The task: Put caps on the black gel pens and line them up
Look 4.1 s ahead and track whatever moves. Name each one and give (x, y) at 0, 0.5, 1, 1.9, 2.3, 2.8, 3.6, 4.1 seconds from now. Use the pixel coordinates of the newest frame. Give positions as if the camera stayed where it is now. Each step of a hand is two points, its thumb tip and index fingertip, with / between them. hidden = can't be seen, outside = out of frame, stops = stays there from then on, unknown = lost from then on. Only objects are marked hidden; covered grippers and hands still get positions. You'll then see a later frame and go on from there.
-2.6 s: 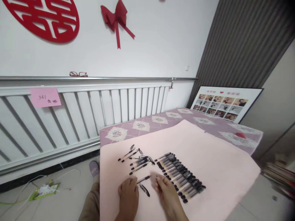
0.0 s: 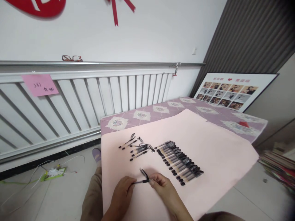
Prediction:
black gel pen: (141, 182) (140, 183) (140, 182) (136, 177) (135, 174) (139, 179) (141, 184) (139, 183)
clear and black pen cap: (145, 174) (145, 174) (145, 174) (145, 174) (146, 172) (160, 176) (151, 181) (146, 181)
left hand: (132, 185)/(137, 182) (131, 185)/(136, 183) (132, 185)/(137, 183) (130, 182)/(133, 179) (130, 182)/(132, 176) (131, 184)/(136, 179) (133, 187)/(138, 184) (132, 185)/(136, 184)
right hand: (150, 180)/(149, 181) (149, 181)/(149, 183) (149, 181)/(149, 183) (152, 170)/(151, 175) (146, 172)/(145, 173) (157, 176)/(158, 176) (149, 182)/(147, 180) (144, 183)/(142, 180)

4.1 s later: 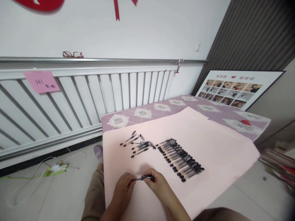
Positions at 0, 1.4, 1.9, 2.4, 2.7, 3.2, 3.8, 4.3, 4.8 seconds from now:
black gel pen: (141, 179) (170, 143) (169, 143) (166, 142) stops
black gel pen: hidden hidden hidden hidden hidden (152, 146) (155, 149) (155, 181) (159, 185)
left hand: (134, 181)/(137, 180) (172, 150)/(171, 151) (171, 150)/(171, 148) (146, 148)/(146, 150) (146, 152)/(145, 152) (153, 148)/(153, 147) (156, 151)/(157, 151) (165, 172)/(157, 172) (163, 168)/(164, 173)
right hand: (146, 179)/(144, 176) (233, 168)/(228, 164) (227, 163)/(221, 159) (210, 157)/(205, 153) (203, 155)/(197, 152) (197, 156)/(192, 153) (195, 154)/(190, 153) (164, 172)/(161, 172) (170, 169)/(170, 171)

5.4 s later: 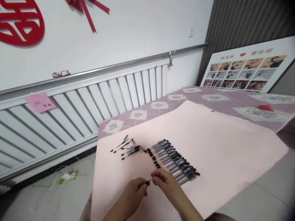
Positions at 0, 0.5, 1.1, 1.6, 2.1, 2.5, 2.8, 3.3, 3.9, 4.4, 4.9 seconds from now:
black gel pen: (145, 185) (142, 184) (137, 184) (136, 183) (136, 183) (136, 183) (137, 184) (137, 184) (142, 180) (143, 177) (142, 177)
left hand: (146, 184)/(150, 187) (143, 186)/(148, 185) (143, 184)/(148, 182) (143, 182)/(148, 180) (143, 183)/(148, 182) (144, 182)/(148, 182) (145, 183)/(149, 182) (144, 184)/(148, 183) (139, 178)/(141, 181) (138, 179)/(141, 181) (137, 179)/(139, 179)
right hand: (153, 178)/(152, 176) (153, 182)/(150, 182) (152, 181)/(151, 182) (153, 181)/(151, 180) (152, 182)/(151, 182) (149, 179)/(150, 183) (150, 176)/(151, 185) (150, 176)/(152, 186) (152, 175)/(153, 177) (153, 174)/(152, 171) (153, 175)/(153, 175)

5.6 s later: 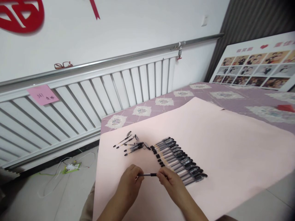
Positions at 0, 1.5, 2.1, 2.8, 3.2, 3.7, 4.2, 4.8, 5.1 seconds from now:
black gel pen: (146, 175) (117, 166) (124, 172) (140, 184) (143, 185) (150, 185) (166, 158) (167, 143) (165, 142)
clear and black pen cap: (147, 146) (142, 141) (153, 176) (165, 181) (158, 184) (160, 184) hidden hidden hidden
left hand: (140, 177)/(143, 177) (122, 172)/(125, 172) (125, 175)/(128, 174) (135, 183)/(137, 182) (138, 185)/(141, 184) (144, 186)/(148, 184) (160, 160)/(162, 160) (167, 151)/(166, 150) (161, 150)/(160, 148)
right hand: (158, 172)/(160, 180) (143, 141)/(146, 143) (153, 174)/(156, 172) (162, 181)/(161, 178) (156, 184)/(154, 182) (158, 184)/(156, 180) (192, 169)/(190, 164) (191, 168)/(187, 166) (188, 166)/(184, 164)

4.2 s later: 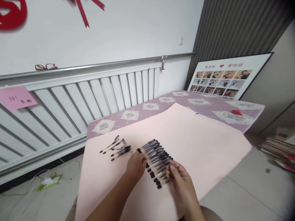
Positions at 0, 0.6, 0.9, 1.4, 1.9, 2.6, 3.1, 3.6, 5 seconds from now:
black gel pen: (148, 157) (149, 144) (147, 144) stops
black gel pen: hidden hidden hidden hidden hidden (125, 152) (129, 149) (130, 175) (129, 184)
left hand: (145, 160)/(146, 160) (151, 151)/(151, 151) (145, 150)/(145, 149) (123, 152)/(123, 151) (121, 160)/(121, 160) (123, 153)/(123, 154) (131, 150)/(132, 150) (137, 167)/(137, 169) (130, 186)/(134, 186)
right hand: (170, 164)/(169, 161) (168, 164)/(166, 162) (166, 163)/(164, 161) (159, 162)/(158, 161) (156, 163)/(156, 162) (155, 163)/(154, 162) (154, 162)/(153, 162) (146, 169)/(145, 167) (140, 179)/(138, 178)

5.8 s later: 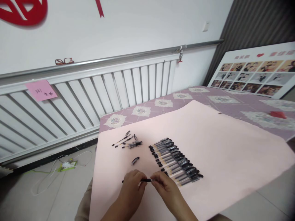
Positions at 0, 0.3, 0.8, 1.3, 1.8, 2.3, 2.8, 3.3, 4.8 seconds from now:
black gel pen: (139, 180) (138, 181) (141, 179) (141, 178) (141, 179) (130, 163) (133, 166) (147, 179) (164, 161)
clear and black pen cap: (136, 160) (136, 160) (136, 160) (136, 160) (136, 160) (136, 160) (139, 163) (168, 168) (172, 158)
left hand: (144, 181)/(147, 182) (143, 183)/(148, 179) (140, 178)/(142, 181) (139, 180)/(142, 180) (139, 180)/(142, 181) (130, 164)/(131, 161) (136, 166)/(137, 169) (148, 179)/(151, 181) (158, 165)/(162, 164)
right hand: (153, 180)/(151, 182) (152, 179)/(152, 183) (154, 177)/(154, 182) (152, 178)/(151, 178) (153, 178)/(152, 180) (155, 174)/(154, 178) (155, 174)/(154, 172) (169, 167)/(167, 163) (184, 166)/(182, 162)

